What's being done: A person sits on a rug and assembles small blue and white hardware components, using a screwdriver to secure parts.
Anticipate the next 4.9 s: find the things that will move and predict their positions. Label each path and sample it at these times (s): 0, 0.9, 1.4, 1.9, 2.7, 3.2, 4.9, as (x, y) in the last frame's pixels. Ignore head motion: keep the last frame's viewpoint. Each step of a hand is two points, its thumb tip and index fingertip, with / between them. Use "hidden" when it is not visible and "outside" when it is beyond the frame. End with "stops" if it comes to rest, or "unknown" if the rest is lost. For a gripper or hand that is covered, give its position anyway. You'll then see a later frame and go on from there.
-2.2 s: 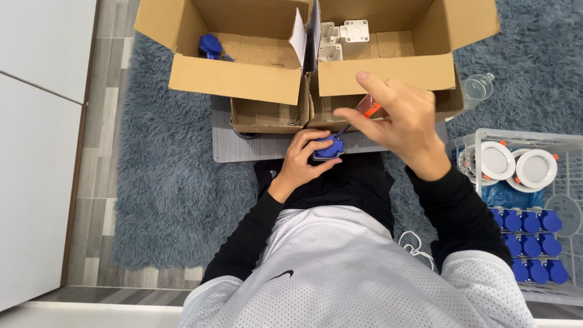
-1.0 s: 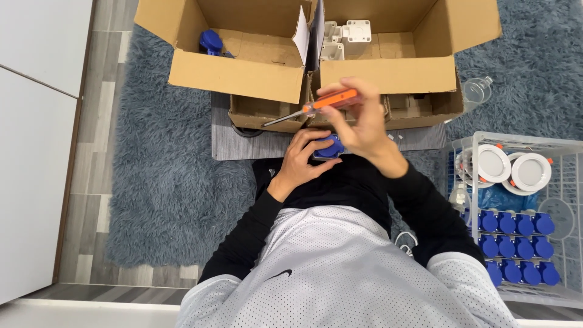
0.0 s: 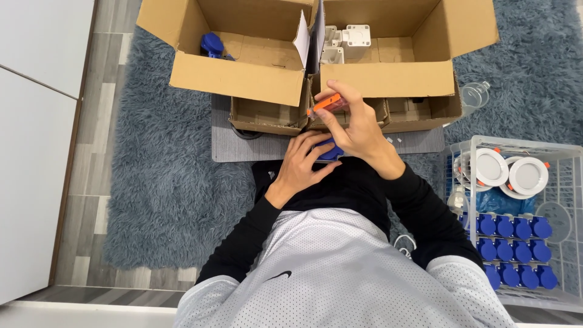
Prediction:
orange-handled screwdriver: (318, 108) (362, 106) (365, 105) (371, 107) (375, 118) (417, 128) (363, 137)
small metal screw: hidden (283, 115) (286, 115) (283, 118) (284, 127) (325, 157) hidden
left hand: (339, 162)/(335, 144) (286, 116)/(285, 108) (283, 115)/(283, 115) (281, 121)/(278, 117) (282, 128)/(280, 124) (323, 164)/(319, 142) (338, 155)/(334, 146)
right hand: (319, 109)/(330, 80) (394, 102)/(426, 80) (396, 101)/(429, 78) (414, 103)/(445, 81) (415, 115)/(447, 100) (446, 126)/(506, 100) (366, 145)/(389, 109)

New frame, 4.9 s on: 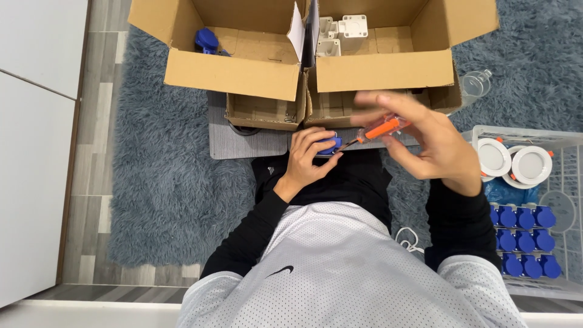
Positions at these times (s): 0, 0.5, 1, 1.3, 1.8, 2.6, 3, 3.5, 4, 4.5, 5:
orange-handled screwdriver: (366, 135) (375, 130) (364, 132) (373, 129) (365, 135) (367, 131) (371, 128) (366, 138) (365, 138) (359, 139) (380, 125)
right hand: (370, 142)/(393, 105) (341, 129)/(344, 92) (367, 134)/(367, 102) (350, 129)/(371, 96) (370, 139)/(363, 103) (380, 141)/(362, 103) (348, 127)/(363, 98) (376, 142)/(360, 110) (342, 135)/(357, 108) (360, 146)/(354, 118) (396, 124)/(434, 92)

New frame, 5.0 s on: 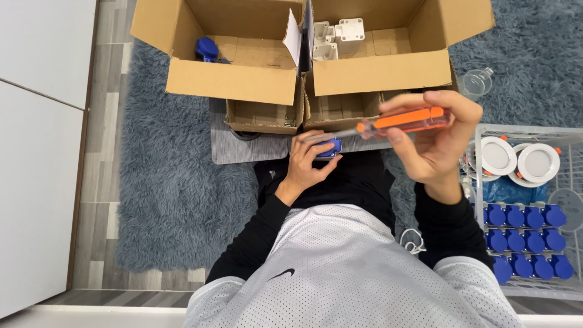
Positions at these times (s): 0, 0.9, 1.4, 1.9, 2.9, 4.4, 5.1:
orange-handled screwdriver: (373, 128) (319, 116) (345, 116) (361, 123) (339, 154) (309, 134) (312, 135)
left hand: (340, 154)/(334, 145) (326, 154)/(318, 141) (275, 121)/(277, 114) (276, 133)/(273, 130) (336, 167)/(339, 141) (307, 134)/(322, 113) (323, 146)/(329, 119)
right hand: (389, 127)/(425, 94) (334, 116)/(352, 95) (372, 115)/(398, 96) (399, 123)/(424, 105) (324, 170)/(349, 130) (321, 158)/(332, 138) (321, 159)/(332, 138)

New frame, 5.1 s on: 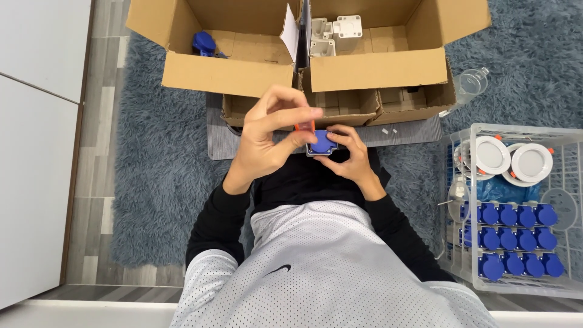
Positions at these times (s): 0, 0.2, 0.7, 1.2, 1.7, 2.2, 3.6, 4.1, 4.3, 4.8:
orange-handled screwdriver: (305, 128) (306, 134) (311, 134) (314, 142) (314, 137) (314, 136) (315, 137) (317, 135) stops
left hand: (316, 139)/(322, 112) (306, 129)/(325, 113) (317, 142)/(327, 118) (329, 157)/(334, 126) (326, 143)/(334, 122) (318, 135)/(335, 120) (327, 145)/(334, 117) (320, 138)/(335, 116) (330, 147)/(333, 117) (323, 140)/(334, 115)

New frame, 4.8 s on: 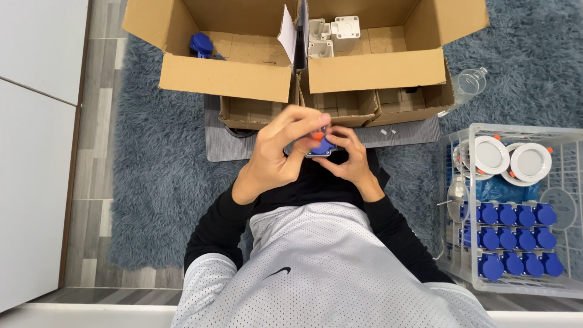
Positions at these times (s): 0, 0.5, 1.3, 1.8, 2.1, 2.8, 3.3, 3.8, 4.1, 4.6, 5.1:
orange-handled screwdriver: (318, 135) (317, 137) (266, 132) (218, 123) (185, 131) (219, 108) (221, 109) (226, 115) (220, 119) (191, 147) (248, 168)
small metal screw: hidden hidden hidden hidden hidden hidden hidden hidden hidden (271, 121) (319, 161)
left hand: (322, 141)/(332, 116) (325, 149)/(331, 116) (280, 139)/(267, 109) (226, 125)/(179, 105) (182, 127)/(102, 122) (228, 109)/(191, 85) (229, 109)/(202, 85) (235, 114)/(209, 89) (227, 120)/(186, 101) (186, 155)/(90, 158) (246, 180)/(165, 160)
right hand: (315, 156)/(326, 136) (316, 155)/(326, 136) (315, 155)/(326, 135) (314, 155)/(326, 136) (315, 156)/(326, 136) (314, 157)/(326, 136) (314, 157)/(325, 137) (314, 157)/(325, 137) (313, 157)/(325, 137) (316, 159)/(330, 135) (321, 165)/(319, 152)

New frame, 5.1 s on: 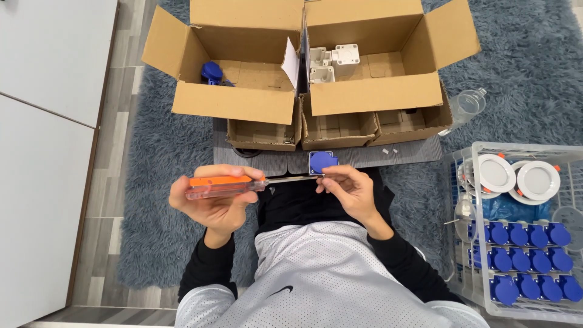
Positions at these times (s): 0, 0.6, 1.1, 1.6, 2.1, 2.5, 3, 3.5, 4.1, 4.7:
orange-handled screwdriver: (253, 184) (254, 184) (254, 181) (242, 164) (233, 149) (252, 133) (279, 127) (297, 127) (302, 127) (303, 126)
small metal screw: (322, 177) (323, 177) (321, 179) (313, 170) (293, 153) hidden hidden hidden hidden hidden
left hand: (252, 195)/(177, 177) (253, 193)/(180, 173) (250, 188)/(181, 165) (241, 170)/(167, 148) (238, 151)/(167, 131) (266, 140)/(221, 109) (292, 136)/(259, 101) (314, 129)/(301, 99) (307, 120)/(308, 97) (314, 129)/(318, 99)
right hand: (325, 180)/(322, 168) (327, 179)/(325, 172) (326, 181)/(327, 176) (311, 185)/(317, 165) (307, 173)/(311, 173) (310, 173)/(317, 180) (310, 173)/(318, 180) (309, 175)/(318, 181) (310, 175)/(318, 182) (308, 173)/(314, 176)

